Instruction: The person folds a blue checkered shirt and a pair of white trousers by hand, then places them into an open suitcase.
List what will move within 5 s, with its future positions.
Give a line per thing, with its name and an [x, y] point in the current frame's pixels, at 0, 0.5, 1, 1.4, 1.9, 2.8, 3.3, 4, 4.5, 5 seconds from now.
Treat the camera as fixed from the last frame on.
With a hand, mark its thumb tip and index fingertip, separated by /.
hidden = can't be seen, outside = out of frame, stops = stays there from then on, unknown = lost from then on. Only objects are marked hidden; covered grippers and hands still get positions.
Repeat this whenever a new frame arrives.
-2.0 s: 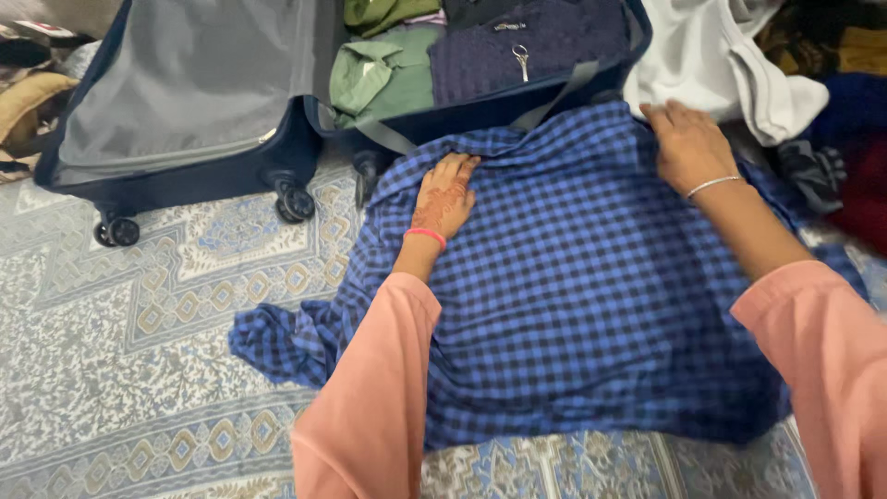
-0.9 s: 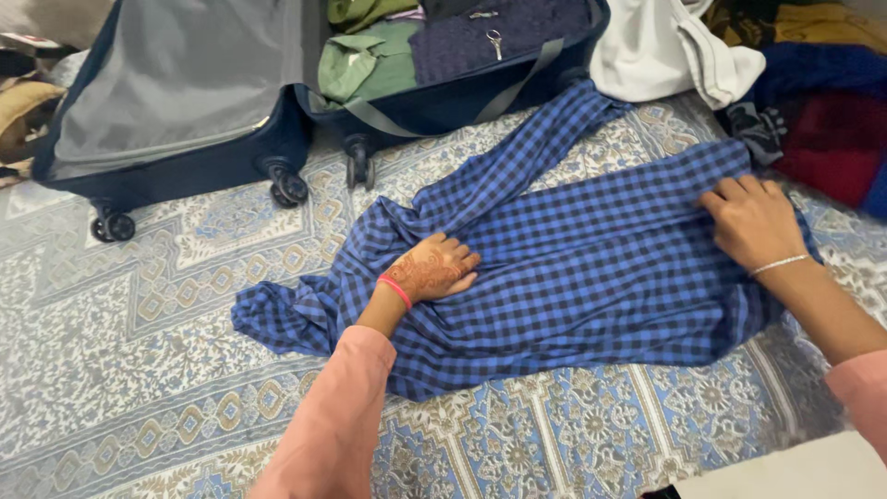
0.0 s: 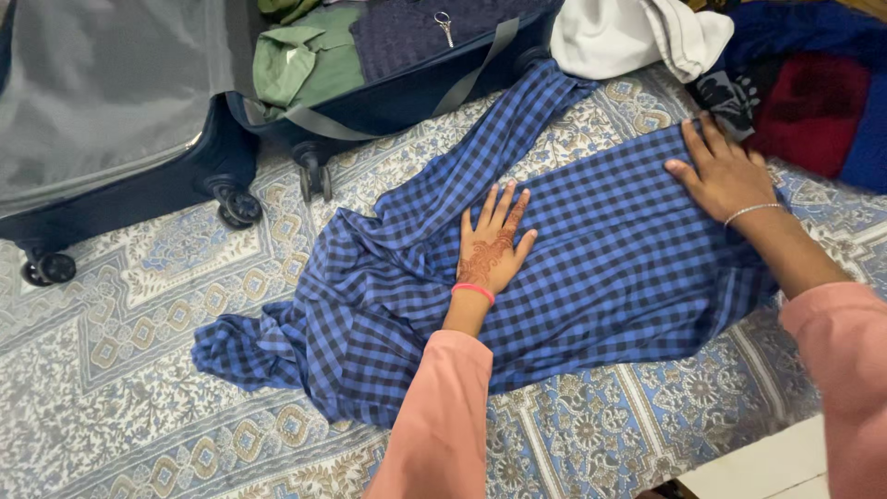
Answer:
blue checkered shirt: [554, 270] [545, 279] [532, 273] [510, 273] [507, 291] [503, 279] [507, 273] [524, 254] [528, 260] [508, 240]
left hand: [535, 234]/[526, 191] [530, 237]/[522, 195] [508, 239]/[504, 209] [379, 283]/[370, 263] [336, 263]/[344, 254] [303, 243]/[306, 237] [296, 236]/[275, 223] [311, 196]/[307, 185] [486, 193]/[481, 147] [508, 190]/[503, 146]
right hand: [671, 164]/[689, 122] [573, 219]/[575, 171] [629, 175]/[642, 123] [553, 116]/[576, 94] [474, 209]/[457, 226] [462, 191]/[462, 188] [542, 152]/[557, 143] [626, 119]/[647, 98] [660, 76]/[685, 71] [623, 64]/[644, 43]

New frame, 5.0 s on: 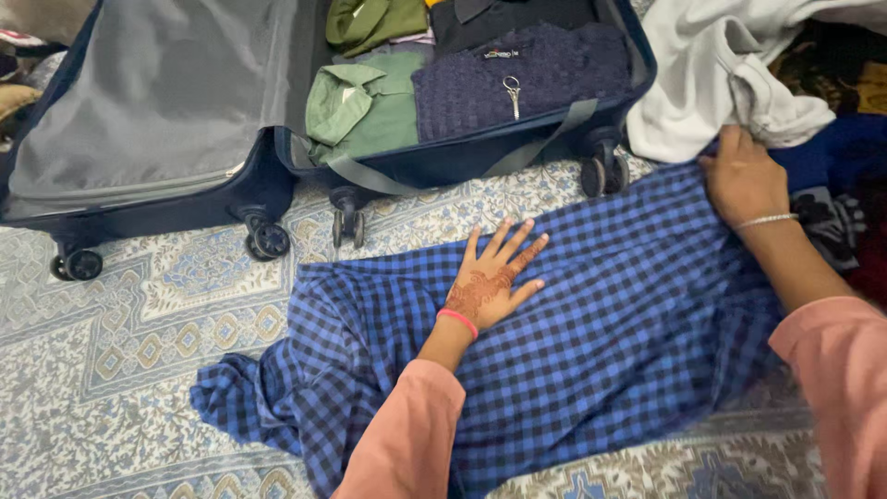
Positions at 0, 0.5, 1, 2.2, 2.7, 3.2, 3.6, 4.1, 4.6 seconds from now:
blue checkered shirt: [534, 333] [523, 350] [533, 353] [529, 351] [536, 344] [549, 370] [542, 340] [542, 339] [540, 348]
left hand: [543, 286]/[546, 236] [639, 420]/[637, 381] [688, 495]/[695, 470] [388, 335]/[384, 312] [392, 338]/[384, 314] [375, 278]/[376, 266] [372, 301]/[366, 273] [353, 298]/[358, 271] [322, 267]/[330, 259]
right hand: [698, 162]/[728, 144] [733, 402]/[716, 354] [831, 483]/[837, 461] [494, 314]/[511, 270] [490, 202]/[495, 193] [762, 261]/[748, 226] [729, 259]/[722, 243] [714, 252]/[728, 223] [707, 255]/[728, 245]

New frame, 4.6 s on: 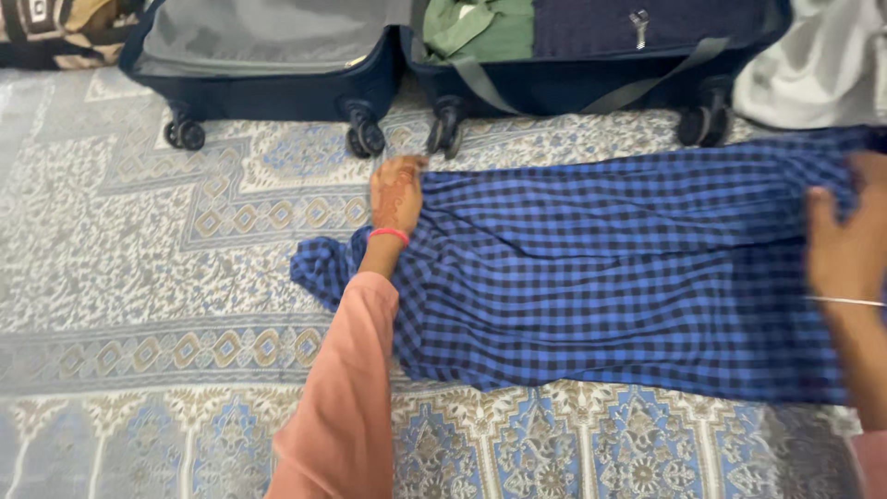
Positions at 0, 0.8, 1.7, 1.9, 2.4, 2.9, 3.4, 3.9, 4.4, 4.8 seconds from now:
blue checkered shirt: [624, 270] [592, 258] [578, 244] [571, 245] [560, 251] [563, 247] [573, 250] [572, 250] [577, 252] [581, 250]
left hand: [418, 170]/[425, 165] [379, 205]/[365, 213] [354, 222]/[355, 228] [352, 220]/[357, 223] [401, 241]/[391, 211] [389, 213]/[396, 207] [394, 219]/[396, 228] [394, 225]/[389, 224] [363, 273]/[350, 278] [389, 178]/[375, 179]
right hand: [819, 195]/[843, 189] [536, 227]/[533, 186] [417, 295]/[402, 262] [401, 214]/[402, 220] [370, 205]/[400, 216] [395, 197]/[401, 204] [429, 168]/[429, 178] [415, 185]/[411, 189] [451, 294]/[442, 276] [428, 208]/[424, 174]

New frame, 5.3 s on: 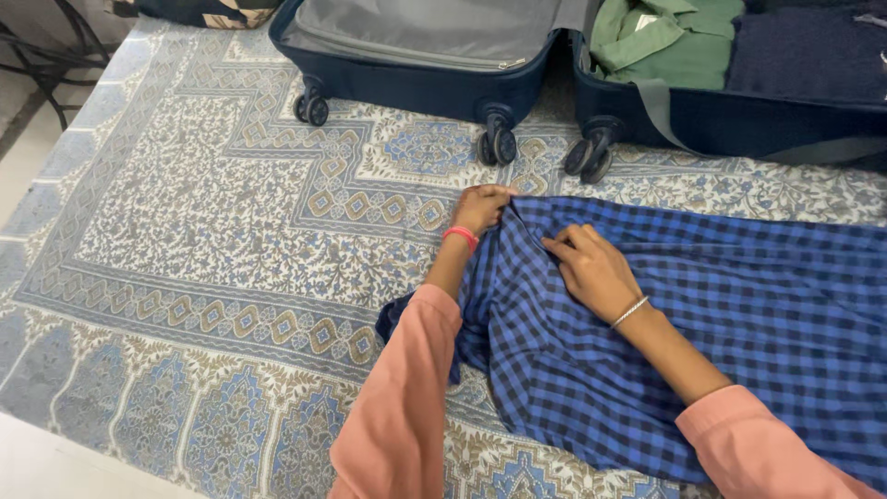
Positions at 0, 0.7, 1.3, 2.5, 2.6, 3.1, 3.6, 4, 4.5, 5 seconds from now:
blue checkered shirt: [707, 333] [706, 336] [756, 399] [762, 322] [751, 324] [784, 342] [771, 336] [785, 347] [780, 329] [735, 353]
left hand: [510, 196]/[514, 194] [516, 186]/[510, 175] outside [723, 338]/[714, 322] [712, 342]/[702, 329] [874, 474]/outside outside outside outside [506, 337]/[518, 324]
right hand: [562, 259]/[545, 240] [590, 244]/[590, 216] outside outside outside outside outside outside outside [563, 446]/[548, 415]

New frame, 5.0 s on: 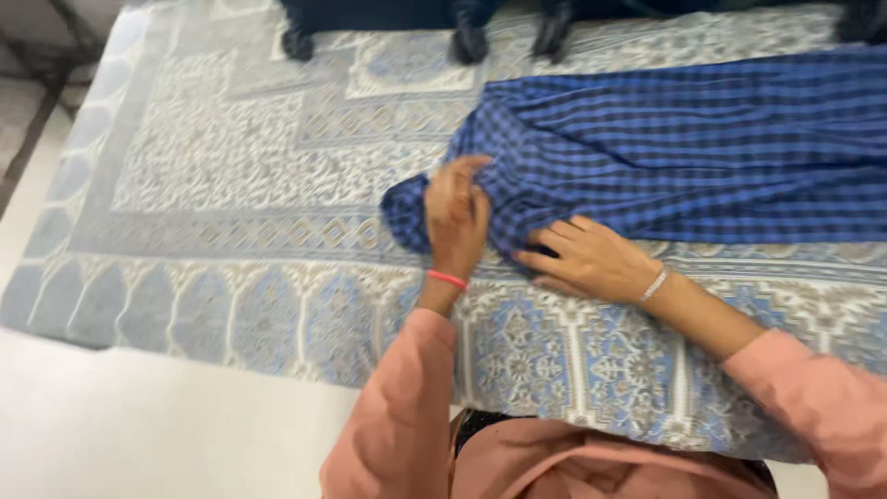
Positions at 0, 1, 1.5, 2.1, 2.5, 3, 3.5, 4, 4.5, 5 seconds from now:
blue checkered shirt: [679, 155] [687, 152] [662, 157] [650, 144] [663, 139] [655, 150] [689, 164] [706, 165] [706, 158] [730, 164]
left hand: [482, 188]/[491, 172] [487, 98]/[494, 119] [476, 235]/[496, 203] [493, 249]/[469, 249] [576, 160]/[573, 134] [575, 178]/[565, 138] [578, 190]/[575, 152] [549, 185]/[560, 158] [562, 196]/[564, 186] [665, 182]/[666, 135]
right hand: [542, 276]/[527, 251] [598, 168]/[604, 123] [529, 229]/[509, 196] [519, 188]/[506, 161] [592, 84]/[588, 71] [710, 20]/[706, 10] outside outside outside outside

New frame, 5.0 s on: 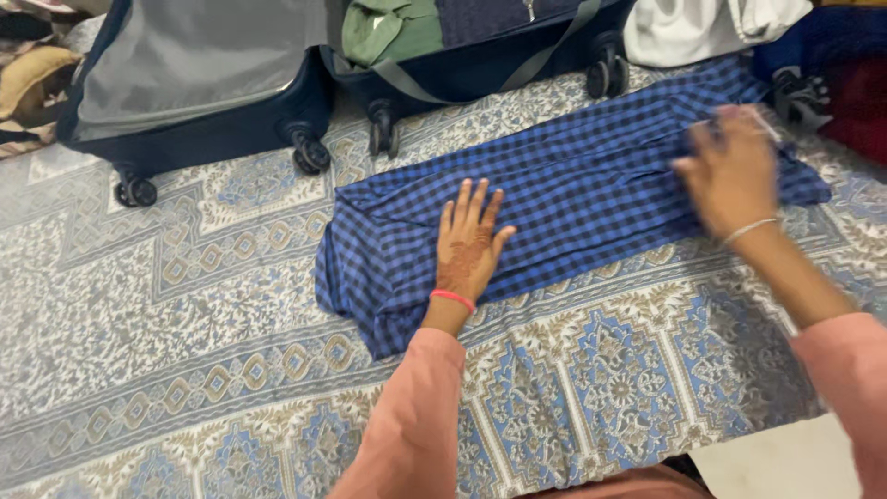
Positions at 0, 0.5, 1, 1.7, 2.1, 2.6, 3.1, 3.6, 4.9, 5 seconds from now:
blue checkered shirt: [554, 201] [557, 200] [560, 198] [539, 216] [540, 214] [543, 208] [535, 209] [556, 211] [556, 198] [557, 196]
left hand: [513, 228]/[499, 191] [531, 236]/[515, 195] [406, 235]/[386, 207] [677, 205]/[674, 162] [673, 209]/[668, 168] [668, 210]/[664, 168] [658, 209]/[648, 169] [419, 225]/[398, 199] [371, 251]/[376, 246] [373, 252]/[375, 246]
right hand: [681, 164]/[701, 130] [643, 200]/[646, 149] [566, 191]/[572, 149] [774, 124]/[789, 119] [803, 106]/[808, 104] [786, 117]/[793, 111] [793, 117]/[791, 111] [457, 210]/[464, 169] [395, 243]/[395, 210] [394, 242]/[392, 211]

